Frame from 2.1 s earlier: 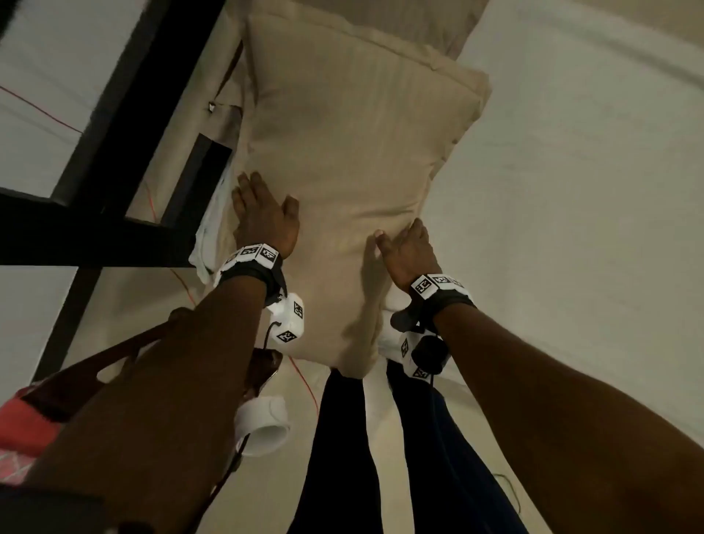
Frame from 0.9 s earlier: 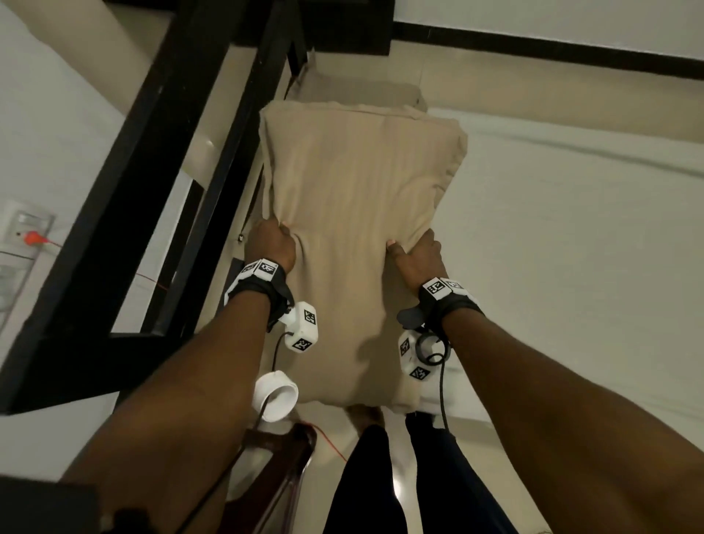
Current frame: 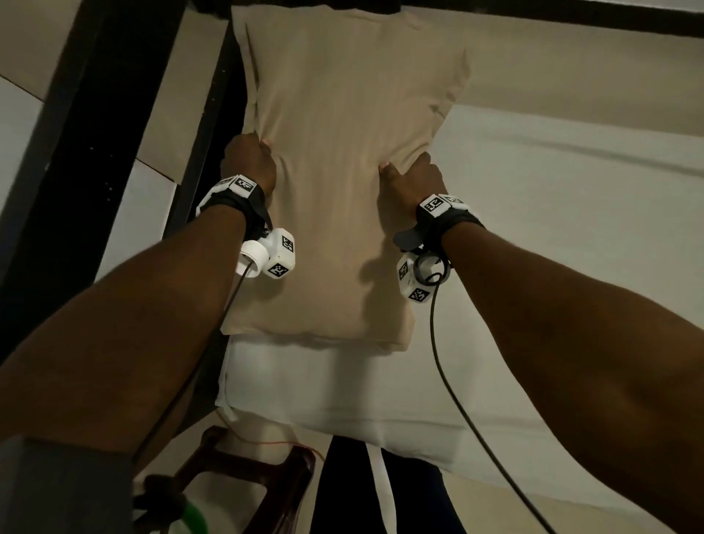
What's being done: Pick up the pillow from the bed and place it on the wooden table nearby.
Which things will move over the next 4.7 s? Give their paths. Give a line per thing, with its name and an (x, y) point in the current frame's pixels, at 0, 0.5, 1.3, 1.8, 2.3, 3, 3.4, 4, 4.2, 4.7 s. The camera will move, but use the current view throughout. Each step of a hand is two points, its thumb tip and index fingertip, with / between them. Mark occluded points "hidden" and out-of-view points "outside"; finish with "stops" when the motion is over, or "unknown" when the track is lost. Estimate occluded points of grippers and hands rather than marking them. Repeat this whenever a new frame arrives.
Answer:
beige pillow: (336, 176) (334, 180) (338, 188) (424, 243) outside outside outside hidden hidden hidden
left hand: (263, 139)/(255, 150) (282, 147)/(259, 152) (278, 163)/(272, 164) (353, 140)/(345, 161) outside/(666, 261) outside unknown
right hand: (386, 160)/(421, 160) (395, 158)/(422, 170) (391, 166)/(389, 184) (559, 202)/(522, 212) outside unknown

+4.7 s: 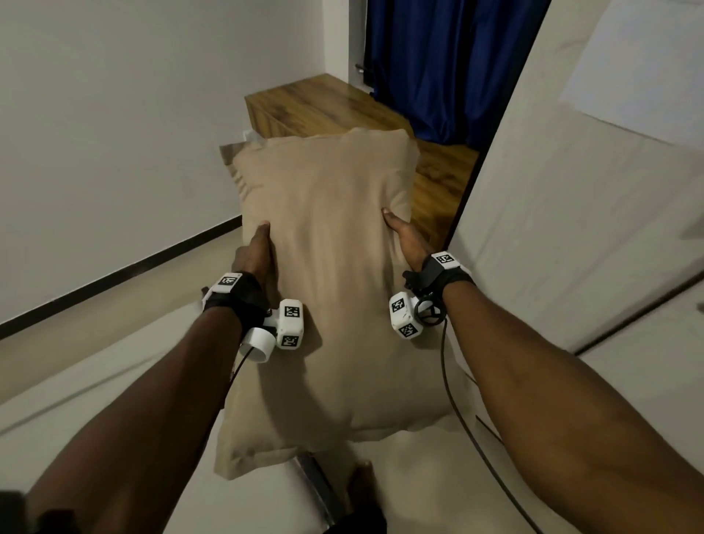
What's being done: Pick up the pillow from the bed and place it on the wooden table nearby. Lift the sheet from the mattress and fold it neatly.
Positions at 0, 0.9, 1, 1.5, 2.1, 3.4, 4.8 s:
beige pillow: (332, 286) (359, 112) (363, 102) (377, 125) (382, 111) (383, 109) hidden
beige pillow: hidden hidden hidden (314, 111) (321, 95) (338, 135) (338, 135)
left hand: (263, 216)/(262, 244) (311, 75)/(304, 105) (315, 76)/(309, 106) (345, 123)/(341, 147) (348, 106)/(333, 129) (205, 219)/(168, 221) outside
right hand: (382, 204)/(376, 216) (381, 65)/(380, 77) (382, 62)/(382, 75) (397, 82)/(402, 100) (399, 75)/(410, 95) (254, 188)/(267, 186) (306, 530)/(321, 514)

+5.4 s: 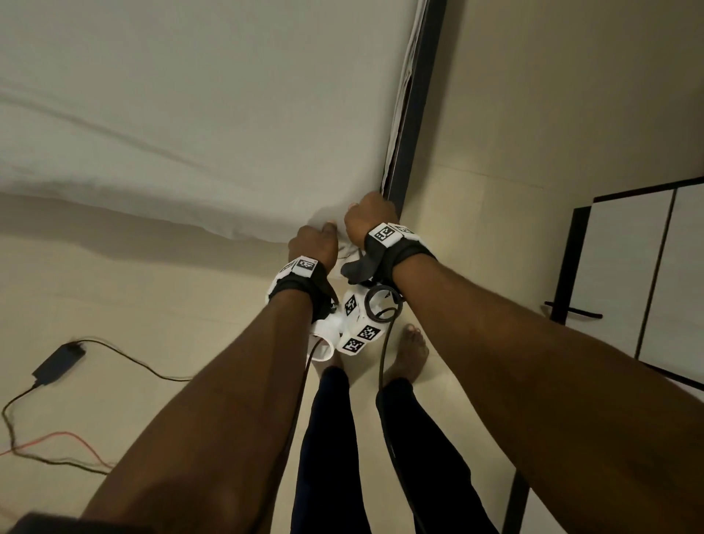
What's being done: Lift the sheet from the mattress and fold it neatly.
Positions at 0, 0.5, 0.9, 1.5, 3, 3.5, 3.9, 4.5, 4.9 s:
white bed sheet: (187, 105) (194, 113) (161, 99) outside outside outside outside outside outside
left hand: (333, 218)/(325, 239) (325, 217)/(332, 239) (316, 209)/(321, 230) (260, 136)/(275, 168) outside outside outside outside outside
right hand: (361, 211)/(364, 216) (363, 202)/(369, 203) (365, 190)/(370, 204) (348, 97)/(348, 117) outside outside outside outside outside

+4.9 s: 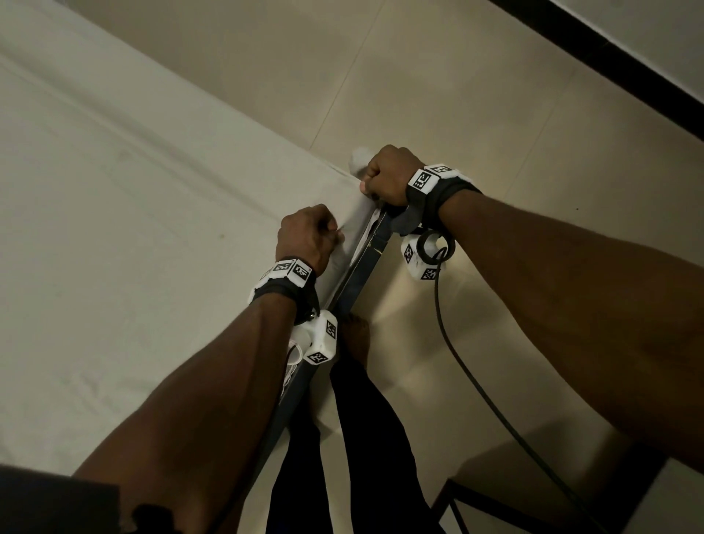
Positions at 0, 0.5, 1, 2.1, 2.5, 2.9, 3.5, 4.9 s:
white bed sheet: (127, 242) (93, 237) (74, 219) outside (257, 65) stops
left hand: (339, 237)/(332, 234) (302, 222)/(283, 221) (213, 175)/(197, 169) (189, 256)/(175, 252) (43, 343)/(38, 331) outside outside unknown
right hand: (366, 192)/(376, 193) (339, 185)/(342, 188) (247, 47)/(253, 42) (263, 168)/(280, 180) (170, 227)/(196, 245) outside/(20, 403) outside unknown

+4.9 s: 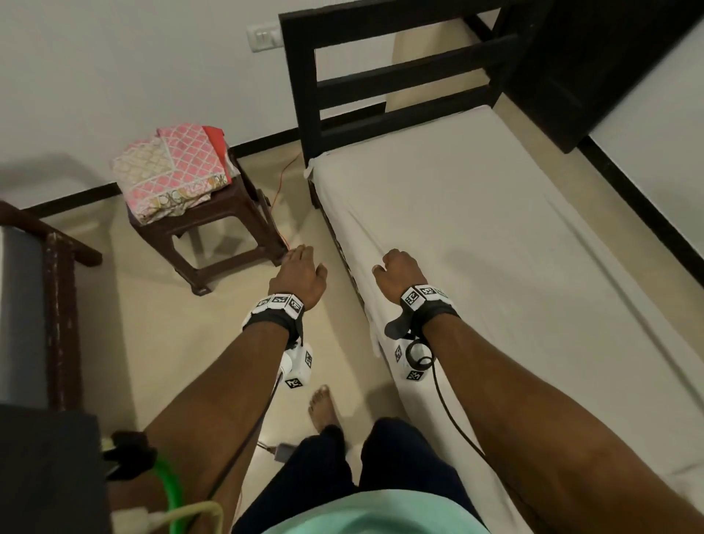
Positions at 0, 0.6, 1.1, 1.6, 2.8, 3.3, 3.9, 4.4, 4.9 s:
white bed sheet: (528, 297) (528, 297) (528, 297) (528, 297) (413, 163) (436, 169) (484, 168) (484, 168) (495, 142)
left hand: (320, 265)/(307, 249) (313, 152)/(303, 146) (311, 144)/(304, 142) (315, 158)/(310, 154) (320, 162)/(322, 162) (325, 157)/(327, 156) (412, 122)/(417, 114) (459, 123)/(466, 111) (468, 115)/(472, 113)
right hand: (378, 267)/(387, 262) (348, 154)/(357, 155) (341, 137)/(348, 139) (334, 151)/(340, 152) (340, 151)/(347, 153) (349, 144)/(353, 146) (431, 127)/(436, 133) (471, 126)/(481, 127) (478, 121)/(489, 120)

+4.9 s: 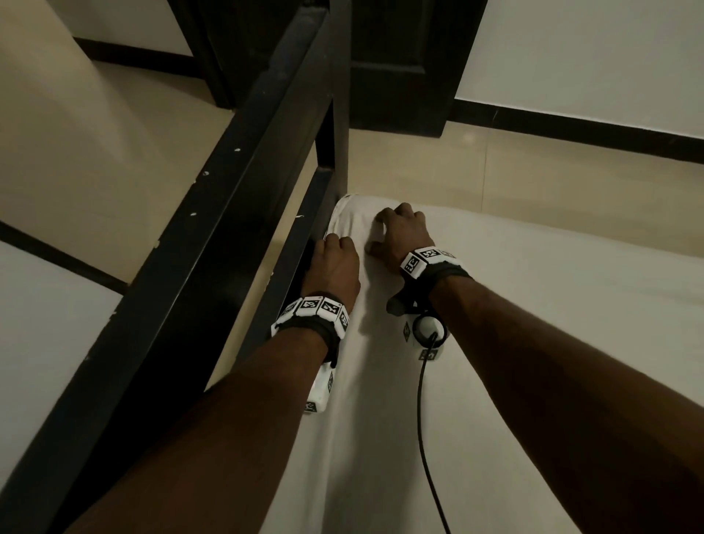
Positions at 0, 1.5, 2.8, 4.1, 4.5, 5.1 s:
white bed sheet: (528, 319) outside outside hidden hidden outside
left hand: (348, 263)/(347, 247) (398, 375)/(404, 349) outside/(259, 521) unknown
right hand: (370, 246)/(383, 222) (500, 368)/(490, 350) (463, 297)/(471, 288) unknown

